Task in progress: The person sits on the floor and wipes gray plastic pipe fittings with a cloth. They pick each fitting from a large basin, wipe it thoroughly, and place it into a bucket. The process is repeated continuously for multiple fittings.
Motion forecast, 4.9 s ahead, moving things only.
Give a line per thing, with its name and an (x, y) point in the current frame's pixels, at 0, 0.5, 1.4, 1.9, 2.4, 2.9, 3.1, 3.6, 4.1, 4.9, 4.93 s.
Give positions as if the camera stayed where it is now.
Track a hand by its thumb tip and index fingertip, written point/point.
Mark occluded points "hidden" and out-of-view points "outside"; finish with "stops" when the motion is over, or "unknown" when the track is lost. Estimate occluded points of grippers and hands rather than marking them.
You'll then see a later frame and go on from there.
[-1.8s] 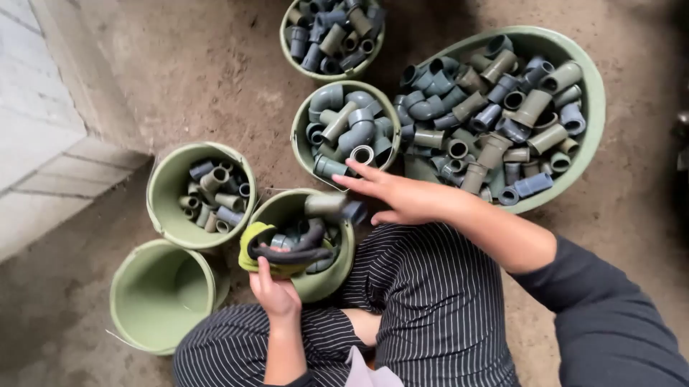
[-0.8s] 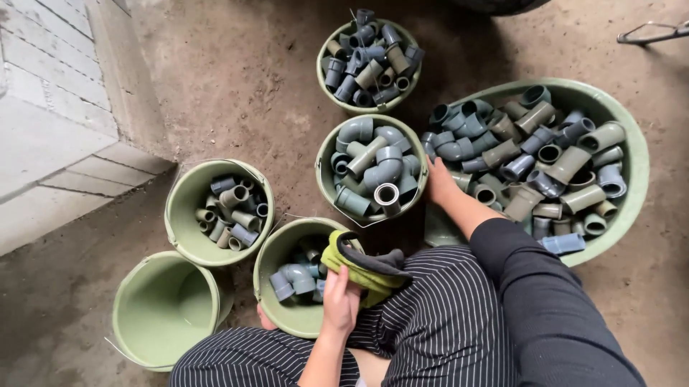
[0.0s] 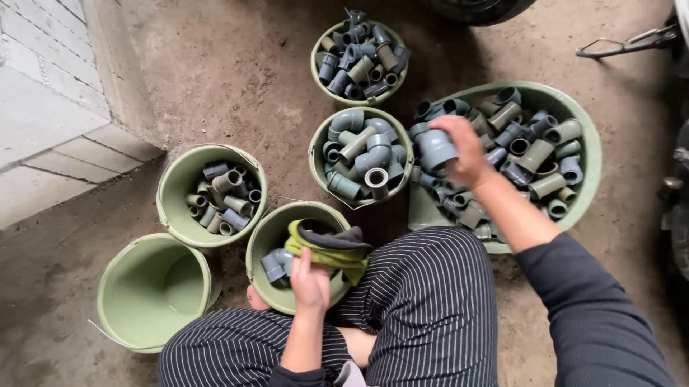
lime green and dark gray cloth: (327, 247) (286, 272) (312, 263) (284, 272) (281, 268) (278, 271) (282, 266) (286, 265) (286, 271) stops
blue-gray pipe elbow: (434, 147) (295, 243) (295, 243) (295, 243) (295, 243) (295, 243) (295, 243) (295, 243) (295, 243) hidden hidden
gray-green pipe socket: hidden hidden (424, 177) (281, 245) stops
small blue pipe socket: hidden hidden hidden hidden (374, 223) (317, 263) stops
blue-gray pipe elbow: hidden (425, 135) (425, 135) (425, 135) (425, 135) (425, 135) (425, 135) (425, 135) (431, 170) (314, 225) (314, 225)
left hand: (304, 249)/(308, 234) (257, 265)/(270, 251) (289, 253)/(303, 242) (259, 267)/(283, 267) (251, 266)/(267, 252) (248, 266)/(260, 253) (254, 263)/(266, 251) (260, 259)/(272, 249) (257, 266)/(272, 253) stops
right hand: (444, 145)/(430, 126) (374, 188)/(366, 188) (428, 181)/(432, 173) (415, 195)/(424, 194) (390, 207)/(381, 203) (407, 171)/(412, 159) (405, 171)/(410, 153) (406, 171)/(406, 155) (439, 211)/(439, 186) (406, 163)/(404, 163) (405, 163)/(402, 161)

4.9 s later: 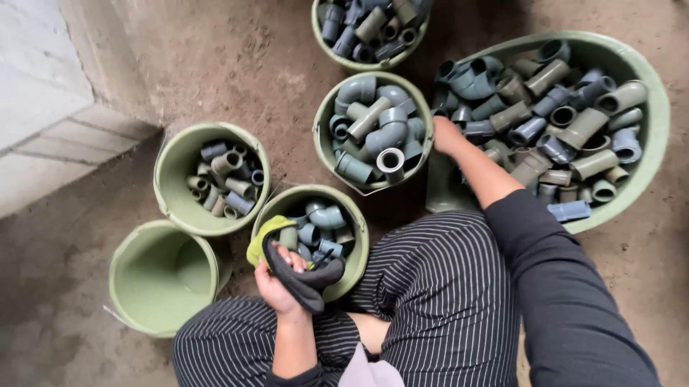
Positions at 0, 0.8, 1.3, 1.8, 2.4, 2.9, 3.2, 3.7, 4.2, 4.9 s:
lime green and dark gray cloth: (291, 264) (266, 271) (315, 273) (304, 282) (292, 284) (314, 279) (364, 282) (439, 216) (445, 219) (452, 223)
teal pipe elbow: hidden (330, 217) (309, 214) stops
brown-gray pipe fitting: hidden hidden hidden (527, 155) (326, 244) stops
gray-green pipe socket: hidden hidden hidden hidden hidden (423, 164) (375, 196) (298, 246) stops
olive pipe fitting: hidden hidden hidden hidden hidden hidden hidden (566, 144) (475, 189) (347, 252)
left hand: (261, 258)/(277, 246) (233, 270)/(241, 254) (284, 256)/(300, 246) (273, 266)/(289, 257) (263, 270)/(275, 255) (286, 262)/(301, 249) (338, 260)/(366, 262) (424, 215)/(417, 195) (429, 217)/(432, 198) (436, 223)/(431, 203)
right hand: (426, 136)/(423, 133) (379, 237)/(366, 231) (541, 187)/(523, 155) (543, 177)/(547, 156) (490, 204)/(520, 160) (434, 213)/(460, 171) (399, 222)/(412, 191) (581, 176)/(619, 149) (394, 280)/(394, 196) (547, 168)/(562, 142)

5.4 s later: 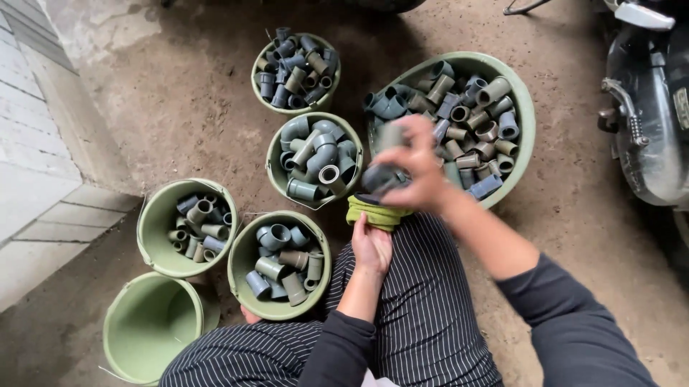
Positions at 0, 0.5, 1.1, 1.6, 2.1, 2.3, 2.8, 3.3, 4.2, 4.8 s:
lime green and dark gray cloth: (377, 212) (378, 212) (376, 213) (365, 210) (370, 206) (368, 207) (376, 211) (373, 215) (346, 215) (305, 294)
gray pipe fitting: hidden hidden hidden hidden hidden hidden hidden (492, 88) (306, 210) (249, 275)
gray pipe adapter: (390, 140) (238, 285) stops
slate blue pipe adapter: (382, 177) (306, 280) stops
large teal pipe elbow: (376, 103) (376, 103) (371, 100) (375, 100) (378, 94) (384, 74) (270, 232) (255, 296) stops
large teal pipe elbow: (393, 106) (393, 106) (401, 105) (405, 104) (403, 101) (402, 99) (298, 248) stops
left hand: (362, 207)/(367, 196) (362, 213)/(363, 202) (368, 222)/(361, 209) (363, 217)/(356, 204) (365, 215)/(357, 203) (365, 215)/(358, 203) (366, 217)/(360, 206) (367, 221)/(361, 213) (363, 219)/(356, 209) (281, 301)/(283, 292)
right hand: (369, 202)/(372, 163) (373, 139)/(372, 131) (379, 109)/(372, 99) (368, 110)/(372, 108) (379, 91)/(378, 93) (391, 72)/(393, 69) (276, 229)/(271, 227) (458, 107)/(448, 86) (308, 219)/(296, 201) (329, 242)/(321, 249)

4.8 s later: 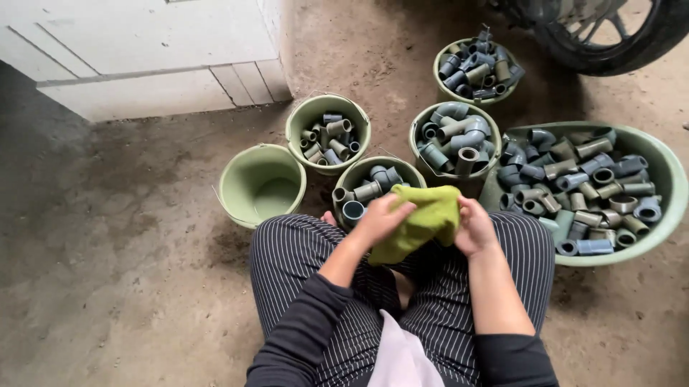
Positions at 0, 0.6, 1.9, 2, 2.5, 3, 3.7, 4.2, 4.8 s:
lime green and dark gray cloth: (420, 219) (461, 230) (401, 211) (400, 206) (407, 219) (393, 221) (400, 211) (392, 234) (392, 235)
gray pipe fitting: (367, 191) (367, 191) (387, 190) (382, 192) (392, 190) (398, 200) (401, 195) (384, 220) (384, 223)
left hand: (415, 206)/(411, 204) (353, 190)/(354, 185) (390, 192)/(379, 181) (382, 190)/(379, 189) (396, 187)/(393, 172) (426, 125)/(435, 136) (394, 199)/(387, 170) (379, 221)/(379, 206) (379, 221)/(379, 212)
right hand: (458, 197)/(445, 199) (453, 214)/(446, 202) (400, 209)/(406, 192) (394, 213)/(412, 189) (407, 206)/(407, 196) (410, 224)/(411, 214) (394, 210)/(399, 199) (398, 231)/(395, 237) (402, 229)/(399, 235)

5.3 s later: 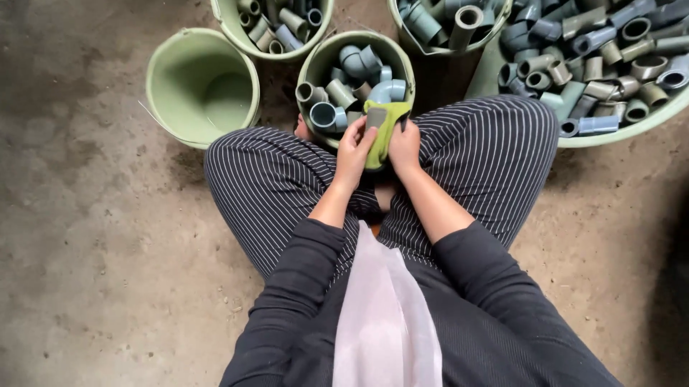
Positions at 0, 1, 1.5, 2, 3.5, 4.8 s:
lime green and dark gray cloth: (388, 127) (391, 122) (370, 142) (391, 124) (377, 119) (380, 103)
gray pipe fitting: (375, 118) (373, 128) (354, 131) (372, 118) (365, 118) (375, 107)
left hand: (374, 128)/(367, 114) (388, 136)/(373, 114) (328, 117)/(353, 120) (372, 124)/(359, 107) (360, 122)/(361, 108) (362, 115)/(369, 104)
right hand: (396, 121)/(388, 128) (396, 117)/(385, 117) (371, 131)/(369, 130) (395, 106)/(388, 111) (376, 125)/(376, 100) (374, 129)/(378, 98)

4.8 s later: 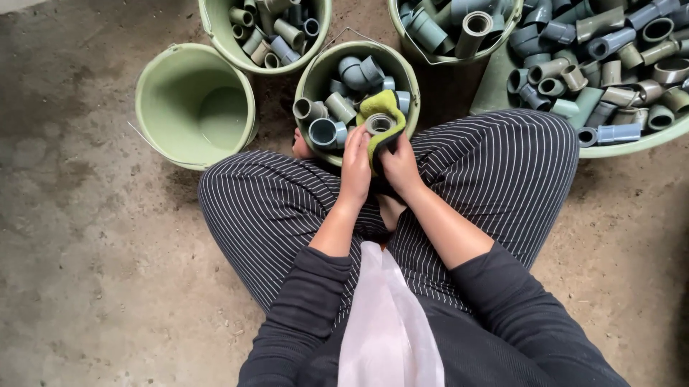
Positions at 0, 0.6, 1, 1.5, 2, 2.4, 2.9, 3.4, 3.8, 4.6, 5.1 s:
lime green and dark gray cloth: (384, 120) (381, 131) (392, 128) (369, 139) (372, 131) (371, 134) (385, 118) (408, 152) (404, 129) (370, 146) (388, 144)
gray pipe fitting: (379, 126) (366, 127) (359, 133) (342, 132) (343, 127) (346, 129) (375, 132) (396, 145) (393, 134) (364, 137) (372, 139)
left hand: (365, 136)/(372, 123) (356, 139)/(358, 129) (368, 127)/(359, 119) (349, 125)/(352, 129) (350, 120)/(349, 120) (352, 121)/(348, 117) (374, 138)/(368, 124) (408, 152)/(387, 130) (374, 138)/(382, 125) (350, 140)/(345, 119) (370, 142)/(365, 137)
right hand: (378, 148)/(382, 115) (381, 138)/(374, 131) (395, 145)/(416, 107) (432, 107)/(397, 101) (354, 197)/(369, 196) (369, 152)/(377, 143) (387, 143)/(392, 126) (429, 113)/(410, 137) (413, 126)/(399, 120) (358, 159)/(372, 117) (401, 111)/(393, 131)

